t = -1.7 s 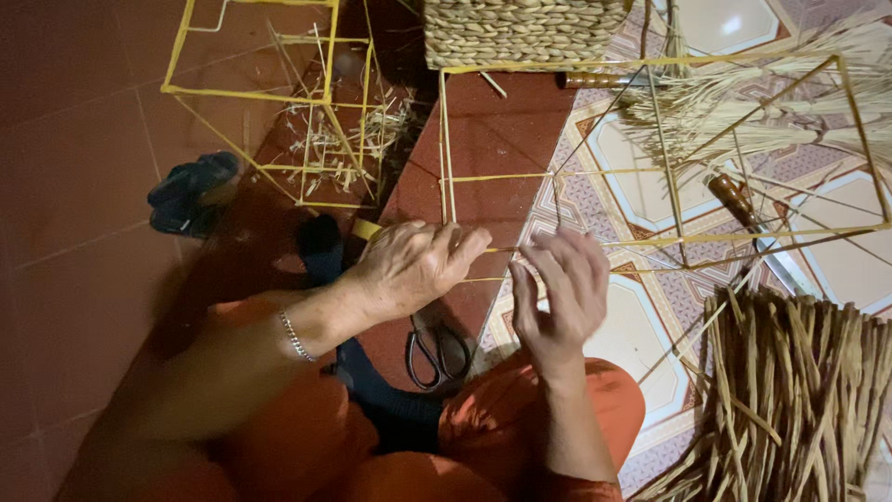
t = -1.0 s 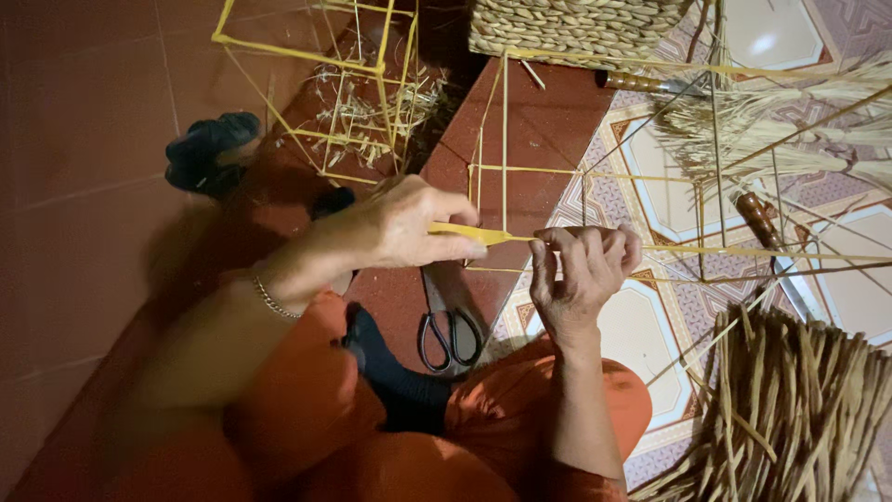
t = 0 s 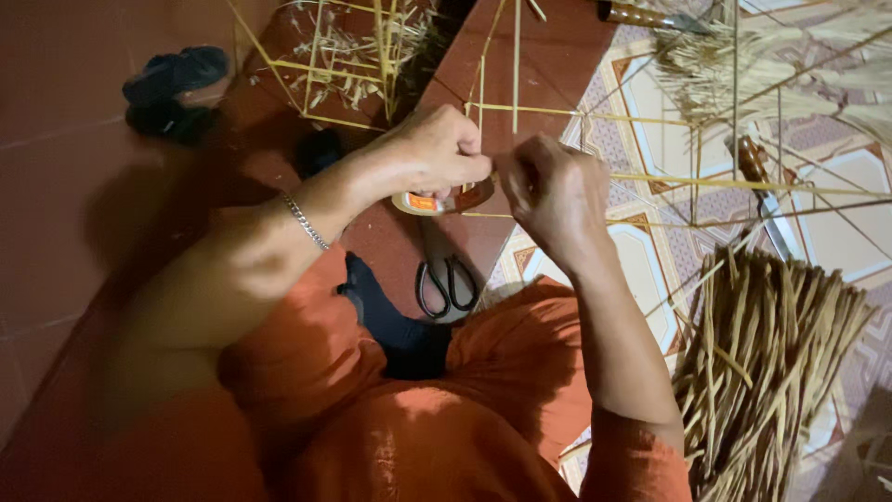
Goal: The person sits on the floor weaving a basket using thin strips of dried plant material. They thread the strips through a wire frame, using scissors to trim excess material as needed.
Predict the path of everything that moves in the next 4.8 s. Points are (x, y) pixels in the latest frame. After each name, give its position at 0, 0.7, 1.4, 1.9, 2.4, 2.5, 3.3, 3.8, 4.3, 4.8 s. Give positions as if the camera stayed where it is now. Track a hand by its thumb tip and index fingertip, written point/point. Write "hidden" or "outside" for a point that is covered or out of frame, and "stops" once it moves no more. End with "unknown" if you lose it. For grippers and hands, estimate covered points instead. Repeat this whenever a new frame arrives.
yellow-taped wire basket frame: (669, 119) (761, 104) (748, 94) (749, 92) (767, 56) (774, 62) (778, 60) (767, 61) (776, 63) (807, 64)
roll of yellow tape: (440, 195) (599, 90) outside (831, 192) (680, 10) outside outside outside outside hidden
left hand: (481, 165)/(458, 176) (559, 120)/(557, 105) outside outside/(863, 163) outside outside outside outside outside outside
right hand: (507, 158)/(522, 164) outside outside outside outside outside outside outside outside outside

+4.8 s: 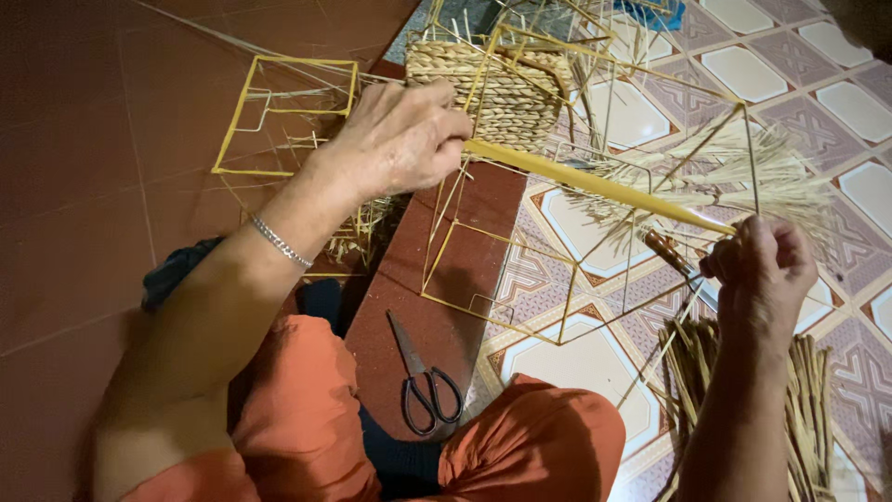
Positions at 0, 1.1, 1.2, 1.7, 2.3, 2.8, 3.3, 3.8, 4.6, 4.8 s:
left hand: (443, 134)/(454, 136) (444, 168)/(438, 187) (448, 170)/(440, 189) (456, 176)/(440, 195) (465, 175)/(452, 188) (461, 176)/(463, 183) (480, 195)/(457, 184) (465, 196)/(464, 185) (473, 188)/(465, 189) (473, 189)/(467, 187)
right hand: (757, 220)/(752, 246) (701, 213)/(712, 211) (699, 211)/(706, 208) (647, 201)/(657, 185) (597, 192)/(598, 174) (562, 193)/(566, 168) (539, 192)/(562, 185) (583, 184)/(599, 174) (641, 192)/(648, 191) (661, 195)/(671, 166)

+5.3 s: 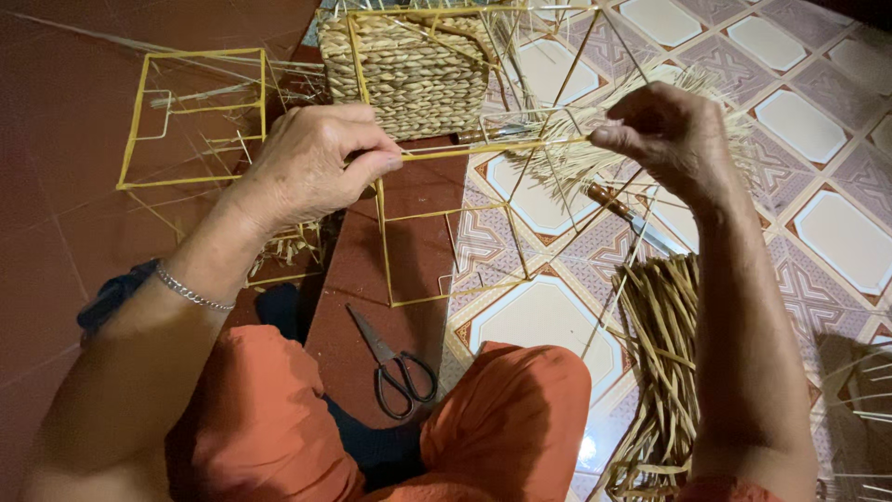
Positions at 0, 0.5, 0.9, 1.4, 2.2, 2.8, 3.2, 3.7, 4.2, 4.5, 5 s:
yellow-taped wire basket frame: (495, 146) (489, 137) (485, 160) (474, 159) (488, 161) (476, 161) (466, 158) (469, 155) (469, 161) (481, 159) (470, 164)
black scissors: (390, 363) (390, 363) (390, 363) (390, 363) (390, 363) (391, 376) (386, 377) (392, 372) (404, 377) (416, 372) (433, 372)
long thin pale stick: (617, 286) (617, 286) (617, 286) (617, 286) (617, 286) (617, 286) (617, 286) (617, 286) (617, 286) (617, 286) (676, 267)
left hand: (398, 160)/(391, 160) (397, 151)/(391, 148) (383, 171)/(377, 167) (363, 181)/(358, 172) (389, 186)/(388, 181) (348, 195)/(347, 193) (347, 181)/(346, 181) (360, 170)/(355, 172) (360, 173)/(352, 178) (364, 177)/(355, 181) (351, 184)/(339, 196)
right hand: (601, 136)/(611, 122) (644, 123)/(651, 119) (644, 131)/(658, 103) (638, 123)/(626, 113) (664, 133)/(657, 115) (385, 416)/(380, 392) (389, 406)/(391, 386) (377, 388)/(396, 372) (392, 397)/(404, 372) (403, 392)/(408, 364) (584, 356)/(602, 357)

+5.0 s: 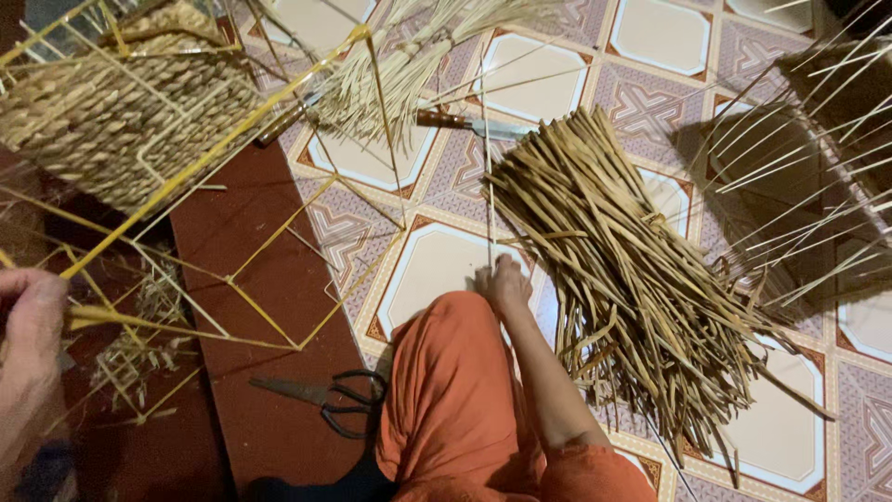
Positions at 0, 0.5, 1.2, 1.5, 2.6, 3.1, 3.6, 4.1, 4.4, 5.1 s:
yellow-taped wire basket frame: (216, 167) (218, 161) (215, 162) (227, 158) (229, 156) (210, 165) (192, 167) (181, 177) (97, 185) (111, 178)
long thin pale stick: (489, 167) (523, 261) (529, 271) (809, 181) (777, 94) (522, 197) (447, 186) stops
left hand: (53, 290)/(57, 306) (65, 276)/(73, 294) (81, 284)/(87, 302) (138, 286)/(136, 298) (143, 236)/(143, 247) (104, 256)/(105, 266) (58, 282)/(62, 297) (82, 305)/(71, 293) (70, 297)/(56, 300) (34, 276)/(35, 285)
right hand: (484, 268)/(501, 259) (546, 328)/(544, 315) (566, 347)/(562, 319) (689, 348)/(724, 316) (696, 207)/(723, 175) (538, 296)/(540, 270) (403, 290)/(388, 276) (106, 275)/(56, 256) (169, 216)/(100, 202) (286, 43)/(240, 3)

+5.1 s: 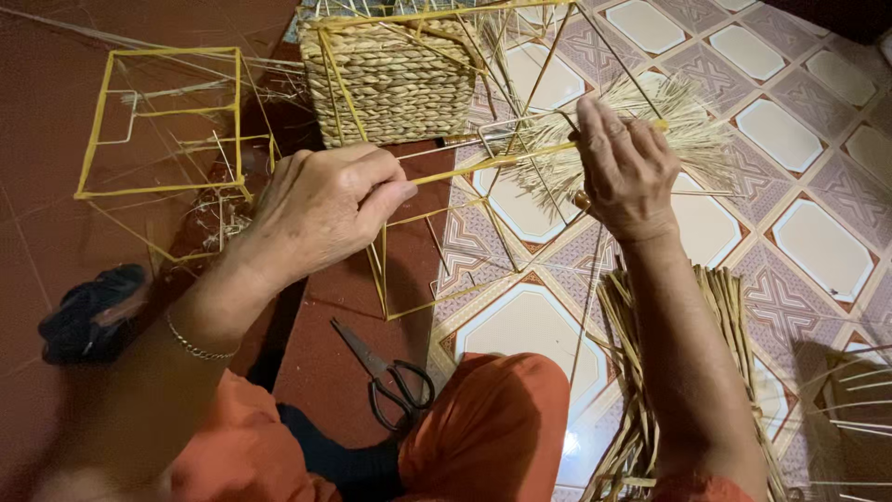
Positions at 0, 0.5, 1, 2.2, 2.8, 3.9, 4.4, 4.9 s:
yellow-taped wire basket frame: (474, 153) (480, 153) (461, 178) (477, 122) (488, 133) stops
roll of yellow tape: hidden hidden hidden (388, 176) (388, 185) (331, 271) (370, 285) (387, 270)
black scissors: (385, 376) (385, 376) (383, 361) (482, 345) (396, 302) (382, 352) (374, 367) (369, 375)
left hand: (406, 184)/(392, 188) (405, 173)/(392, 176) (391, 184)/(377, 177) (397, 150)/(401, 150) (397, 156)/(396, 161) (332, 260)/(332, 269) (375, 279)/(373, 274) (397, 263)/(396, 259)
right hand: (584, 127)/(582, 94) (651, 117)/(648, 96) (389, 376)/(389, 356) (513, 370)/(488, 333) (494, 289)/(447, 256) (400, 342)/(388, 356) (391, 377)/(383, 346) (449, 320)/(446, 305)

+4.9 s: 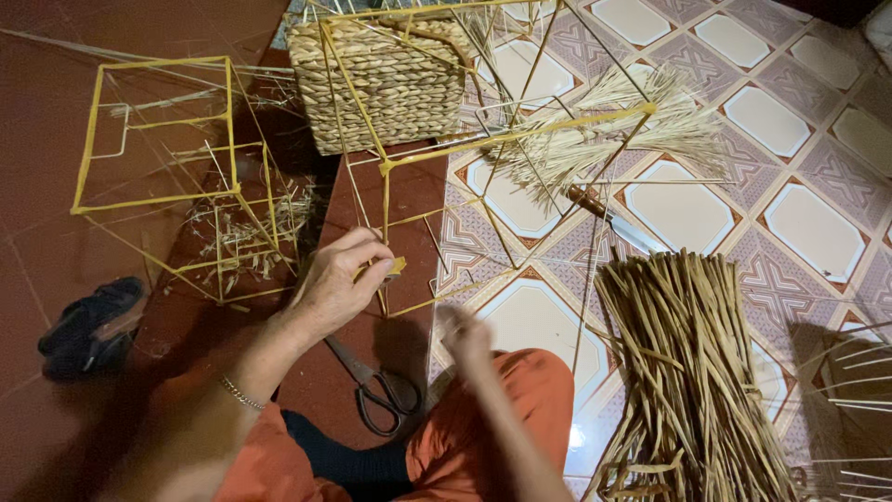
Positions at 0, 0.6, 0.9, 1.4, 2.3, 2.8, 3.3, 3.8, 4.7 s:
yellow-taped wire basket frame: (474, 139) (463, 145) (478, 142) (507, 156) (506, 189) (469, 224) (488, 256) stops
roll of yellow tape: (379, 272) (432, 321) (395, 301) (346, 280) (310, 288) (367, 387) (456, 372) (451, 378) (455, 357)
left hand: (388, 265)/(388, 261) (436, 318)/(440, 314) (414, 287)/(412, 287) (364, 246)/(367, 243) (315, 251)/(321, 249) (377, 370)/(380, 367) (456, 377)/(460, 361) (466, 407)/(459, 338) (468, 375)/(472, 338)
right hand: (443, 320)/(439, 305) (468, 214)/(488, 161) (571, 167)/(528, 145) (642, 160)/(626, 193) (579, 304)/(564, 314) (520, 338)/(515, 325) (481, 380)/(484, 362) (500, 357)/(508, 360) (519, 322)/(516, 319)

